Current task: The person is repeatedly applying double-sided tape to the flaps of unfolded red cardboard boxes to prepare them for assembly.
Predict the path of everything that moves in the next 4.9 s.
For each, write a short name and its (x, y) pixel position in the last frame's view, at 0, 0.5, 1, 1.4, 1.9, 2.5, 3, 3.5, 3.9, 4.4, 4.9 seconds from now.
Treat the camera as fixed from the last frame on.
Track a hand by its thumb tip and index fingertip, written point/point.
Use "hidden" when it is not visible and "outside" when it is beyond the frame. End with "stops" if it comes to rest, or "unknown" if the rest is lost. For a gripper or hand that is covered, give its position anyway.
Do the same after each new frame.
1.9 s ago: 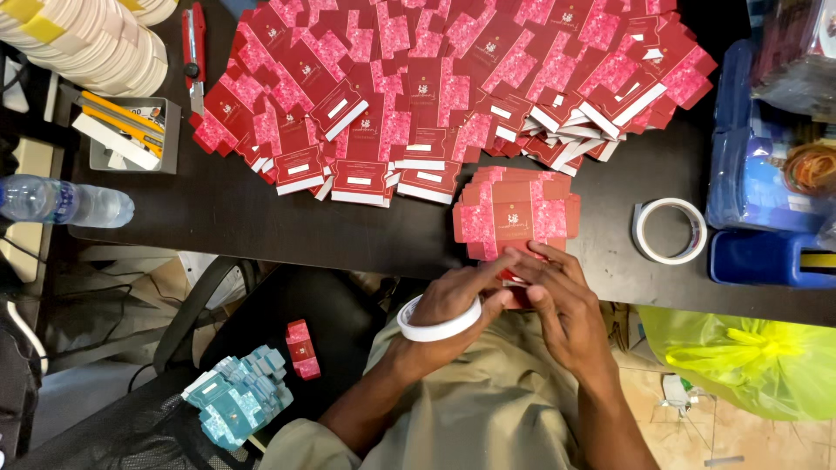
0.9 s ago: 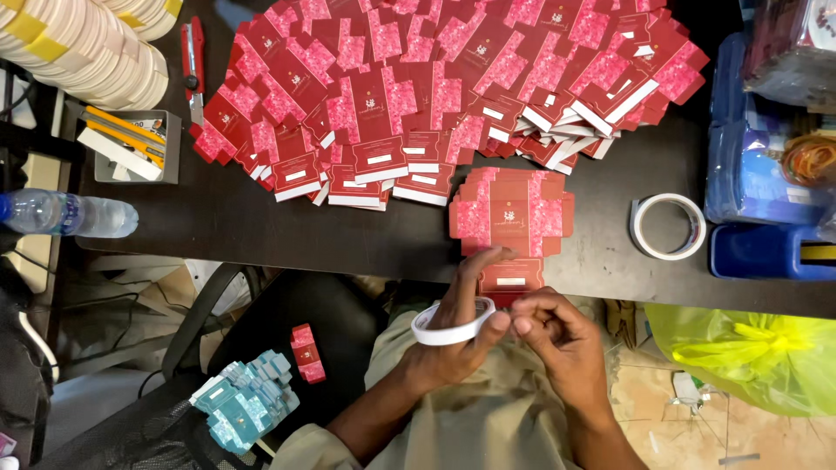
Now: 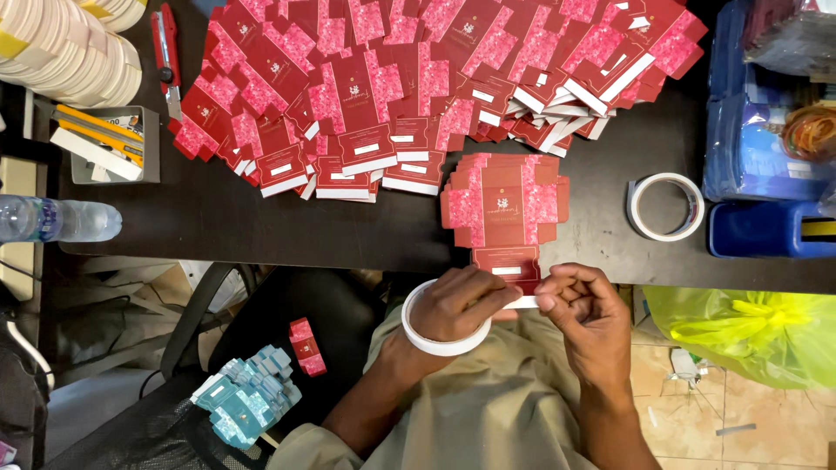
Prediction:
white double-sided tape roll: (445, 317) (448, 302) (453, 308) (456, 311) (458, 312) (452, 306) (455, 310) (456, 311) (457, 312) (458, 312) (420, 296)
left hand: (518, 311)/(517, 289) (513, 281)/(506, 270) (520, 289)/(514, 278) (518, 290)/(515, 281) (519, 287)/(513, 280) (517, 291)/(512, 283) (519, 289)/(513, 280) (521, 289)/(513, 279) (520, 288)/(515, 280) (518, 287)/(515, 281) (475, 276)/(498, 267)
right hand: (540, 298)/(555, 272) (528, 292)/(548, 261) (523, 290)/(542, 280) (527, 290)/(543, 282) (531, 291)/(543, 282) (547, 277)/(541, 280) (541, 274)/(541, 271) (534, 293)/(545, 275) (534, 292)/(545, 276) (542, 279)/(542, 275) (538, 278)/(544, 277)

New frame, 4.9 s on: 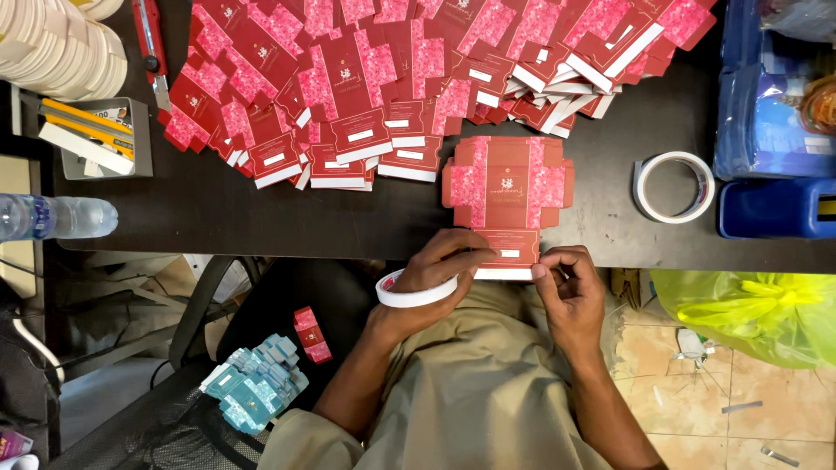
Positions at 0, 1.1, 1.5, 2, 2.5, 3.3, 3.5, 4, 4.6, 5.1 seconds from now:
white double-sided tape roll: (417, 287) (424, 298) (423, 304) (394, 312) (412, 295) (391, 310) (397, 306) (443, 296) (453, 304) (457, 305)
flat red cardboard box: (507, 202) (491, 201) (489, 197) (486, 203) (490, 204) outside outside stops
left hand: (473, 266)/(497, 256) (464, 265)/(489, 256) (470, 268)/(490, 258) (432, 262)/(453, 245) (487, 275)/(483, 290) (424, 293)/(450, 233) (434, 293)/(443, 234) (515, 271)/(514, 259) (522, 279)/(516, 271) (526, 272)/(515, 273)
right hand: (540, 265)/(546, 263) (480, 262)/(500, 235) (484, 260)/(503, 232) (493, 271)/(504, 246) (497, 326)/(501, 282) (504, 237)/(507, 182) (470, 292)/(450, 275) (560, 262)/(563, 250) (531, 281)/(547, 249) (535, 281)/(546, 250)

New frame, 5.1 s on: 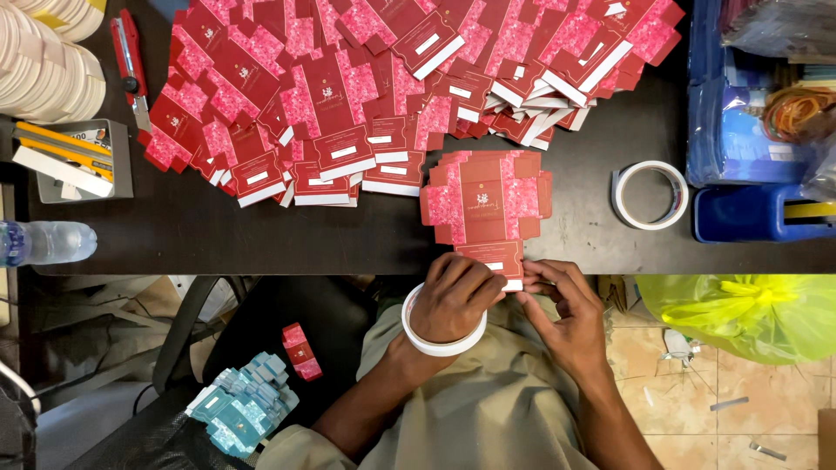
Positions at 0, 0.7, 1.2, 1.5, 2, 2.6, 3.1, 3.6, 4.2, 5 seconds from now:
white double-sided tape roll: (444, 320) (406, 304) (396, 310) (399, 313) (403, 318) (394, 318) (302, 262) (403, 331) (432, 310) (447, 310)
flat red cardboard box: (486, 218) (485, 219) (482, 218) (483, 218) (485, 219) (474, 224) (371, 128) (298, 118) stops
left hand: (510, 285)/(500, 286) (468, 282)/(470, 267) (451, 278)/(465, 270) (452, 278)/(468, 269) (446, 287)/(472, 267) (456, 296)/(458, 293) (357, 223)/(368, 227) (411, 340)/(433, 236) (502, 294)/(497, 281) (485, 275)/(489, 279)
right hand: (520, 292)/(530, 262) (522, 275)/(527, 265) (519, 275)/(527, 265) (474, 270)/(485, 251) (459, 291)/(472, 248) (499, 275)/(473, 260) (465, 324)/(473, 283) (497, 308)/(480, 272) (528, 289)/(542, 273) (514, 294)/(522, 262)

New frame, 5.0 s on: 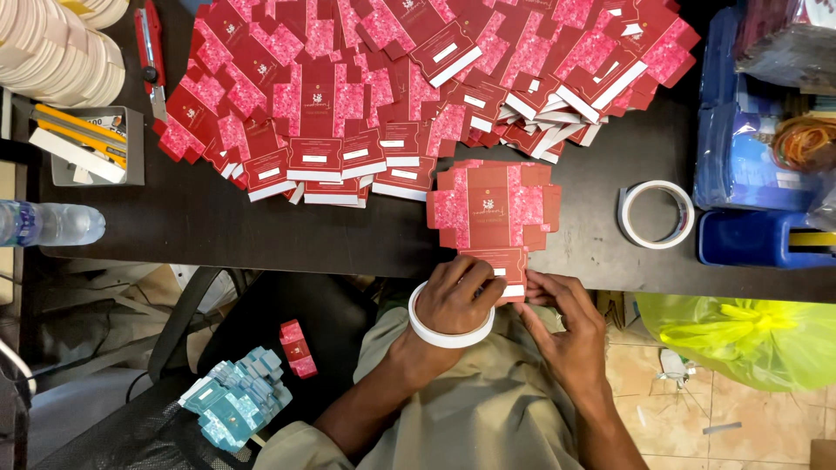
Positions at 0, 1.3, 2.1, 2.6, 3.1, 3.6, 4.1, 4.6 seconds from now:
white double-sided tape roll: (452, 315) (445, 312) (401, 306) (406, 311) (404, 309) (410, 306) (388, 308) (396, 324)
left hand: (492, 283)/(496, 287) (516, 304)/(495, 288) (452, 280)/(473, 277) (455, 282)/(478, 276) (449, 279)/(478, 275) (456, 285)/(487, 279) (440, 291)/(470, 280) (450, 286)/(468, 283)
right hand: (519, 303)/(530, 272) (526, 280)/(529, 271) (525, 281)/(531, 271) (492, 278)/(515, 254) (483, 282)/(504, 246) (464, 281)/(485, 244) (476, 301)/(498, 245) (489, 290)/(497, 248)

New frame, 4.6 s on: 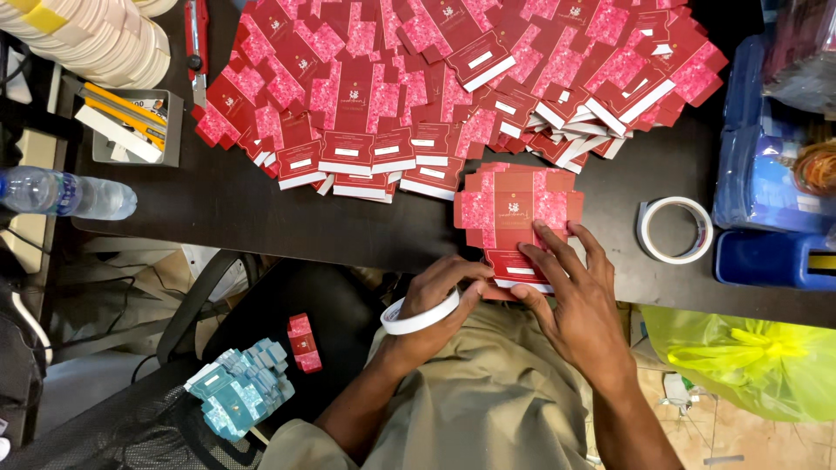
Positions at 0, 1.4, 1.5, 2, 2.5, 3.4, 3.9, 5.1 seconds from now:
white double-sided tape roll: (421, 312) (333, 243) (338, 255) (455, 304) (463, 314) (462, 308) (461, 309) (427, 294)
flat red cardboard box: (515, 227) (395, 90) stops
left hand: (476, 279)/(493, 277) (378, 197)/(368, 163) (373, 206)/(341, 173) (492, 302)/(494, 242) (527, 319)/(534, 299) (513, 291)/(517, 289) (515, 292)/(517, 290) (478, 281)/(498, 280)
right hand: (510, 288)/(520, 248) (568, 306)/(558, 268) (545, 306)/(538, 282) (510, 321)/(511, 307) (559, 307)/(573, 295) (535, 305)/(550, 287) (536, 305)/(551, 287) (542, 290)/(551, 287)

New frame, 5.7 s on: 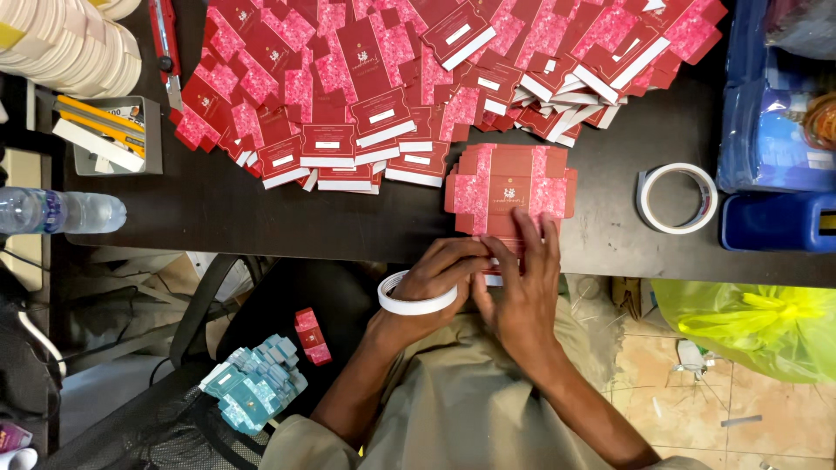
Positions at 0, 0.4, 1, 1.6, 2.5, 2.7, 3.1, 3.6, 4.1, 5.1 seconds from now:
white double-sided tape roll: (418, 292) (422, 293) (403, 284) (420, 301) (444, 308) (441, 299) (450, 303) (455, 303) (459, 304) (413, 282)
flat red cardboard box: (509, 211) (510, 212) (509, 210) (507, 211) (415, 52) stops
left hand: (471, 270)/(491, 268) (464, 272)/(485, 262) (450, 269)/(480, 260) (483, 269)/(496, 248) (501, 308)/(492, 243) (503, 295)/(486, 239) (518, 292)/(519, 284) (516, 281)/(508, 281) (515, 280)/(509, 282) (466, 268)/(482, 256)
right hand: (482, 263)/(493, 236) (485, 266)/(486, 238) (490, 292)/(494, 235) (526, 255)/(497, 244) (507, 307)/(485, 292) (515, 310)/(509, 301) (548, 285)/(557, 258) (543, 280)/(542, 264) (543, 277)/(540, 264) (535, 272)/(545, 262)

